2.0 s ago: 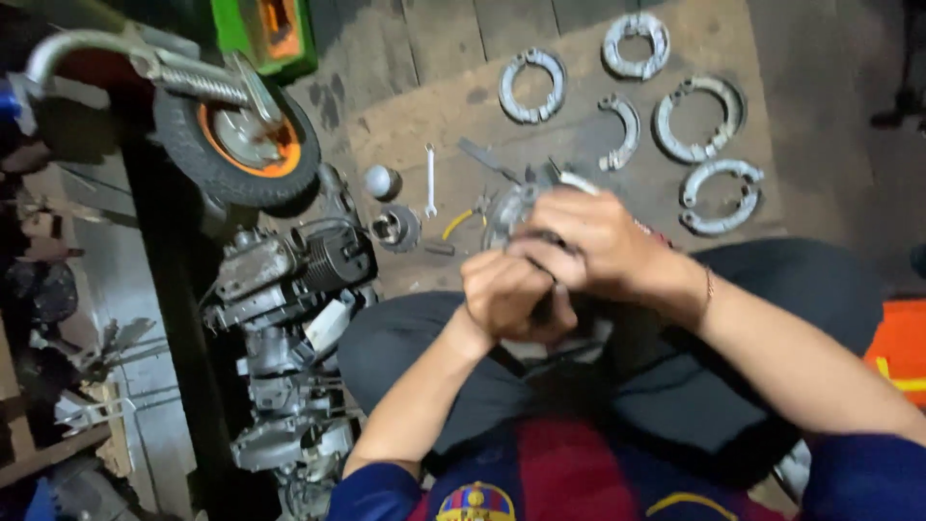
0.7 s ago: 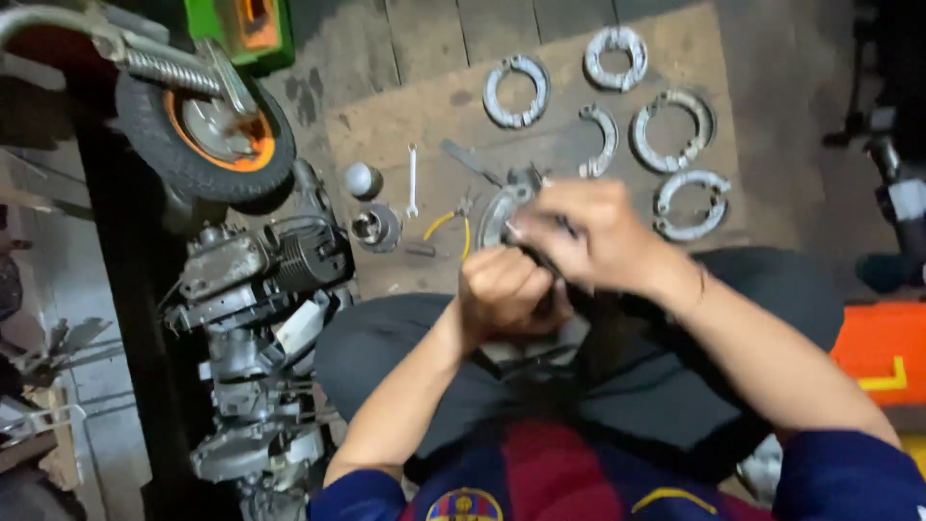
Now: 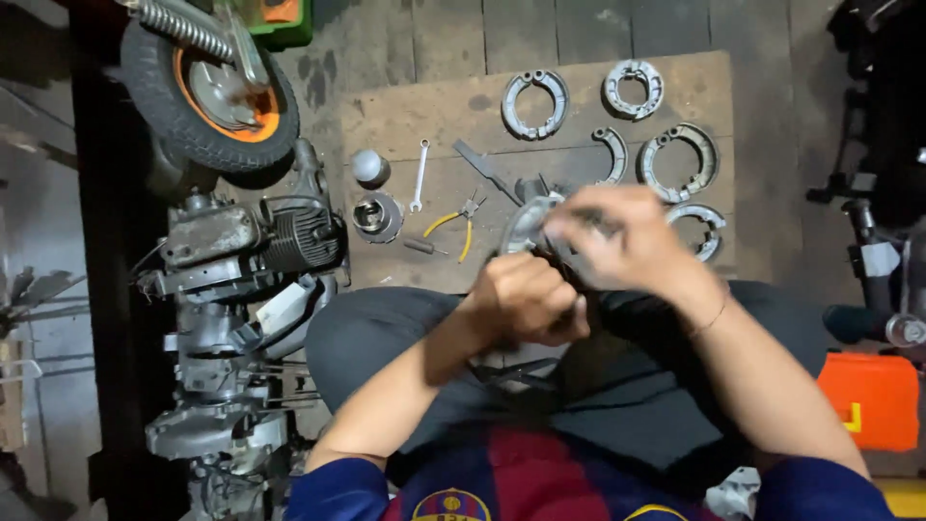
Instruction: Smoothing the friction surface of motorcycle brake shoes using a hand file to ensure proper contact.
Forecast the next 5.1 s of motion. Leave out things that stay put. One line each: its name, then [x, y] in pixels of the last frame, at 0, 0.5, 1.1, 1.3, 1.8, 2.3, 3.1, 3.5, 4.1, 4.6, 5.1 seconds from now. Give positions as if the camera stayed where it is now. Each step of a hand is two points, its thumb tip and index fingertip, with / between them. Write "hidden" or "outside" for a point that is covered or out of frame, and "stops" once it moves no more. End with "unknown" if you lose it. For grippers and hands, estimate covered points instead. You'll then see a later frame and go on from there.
curved gray metal brake shoe: [515, 239] [511, 236] [511, 237] [512, 235] [523, 243] [519, 225] [525, 238] [528, 241] [508, 233] [502, 236] [498, 218]
small dark-handled wire brush: [593, 223] [696, 147] [582, 241] [588, 233] [615, 209] [603, 194] [622, 188] [617, 192] [690, 164] [727, 136] [725, 129]
left hand: [584, 294]/[551, 291] [590, 290]/[559, 294] [584, 302]/[564, 293] [591, 306]/[561, 294] [590, 296]/[562, 292] [592, 307]/[569, 291] [595, 303]/[564, 296] [595, 307]/[565, 298] [570, 295]/[544, 304] [564, 319]/[545, 315] [530, 280]/[508, 270]
right hand: [557, 192]/[561, 198] [663, 147]/[663, 155] [571, 204]/[582, 209] [559, 208]/[576, 217] [563, 205]/[575, 211] [551, 219]/[574, 223] [568, 197]/[591, 201] [563, 198]/[586, 204] [686, 137]/[690, 159] [738, 116]/[730, 144] [730, 102]/[721, 128]

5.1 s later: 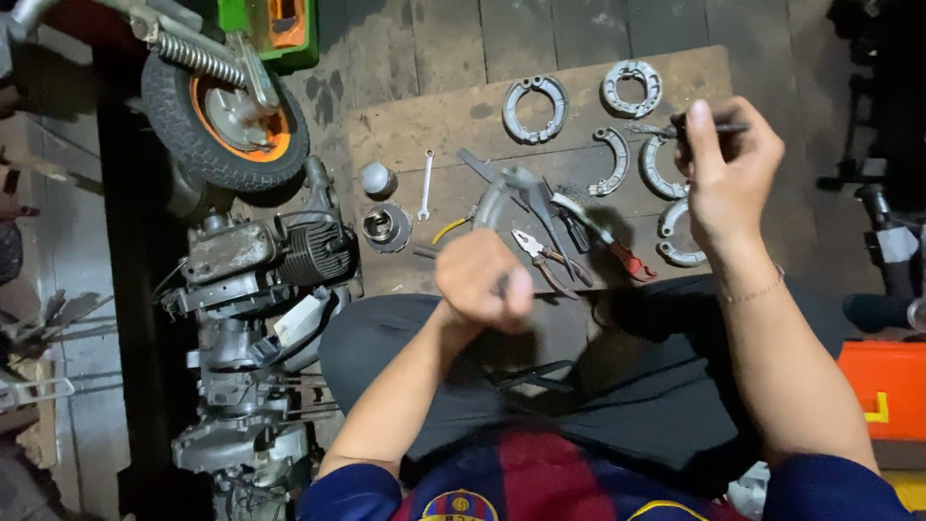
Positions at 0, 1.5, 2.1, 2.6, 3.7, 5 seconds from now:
curved gray metal brake shoe: [486, 217] [506, 211] [442, 190] [427, 196] [443, 211] [438, 216]
small dark-handled wire brush: [689, 130] [611, 176] [545, 171] [488, 178] [494, 191] [513, 200]
left hand: [518, 273]/[498, 266] [510, 135]/[470, 162] [438, 102]/[438, 122] [456, 113]/[438, 130] [482, 130]/[449, 160] [490, 146]/[451, 168]
right hand: [691, 105]/[685, 130] [591, 183]/[613, 181] [543, 163]/[550, 153] [484, 194]/[476, 196] [467, 206]/[467, 212] [482, 208]/[490, 220]

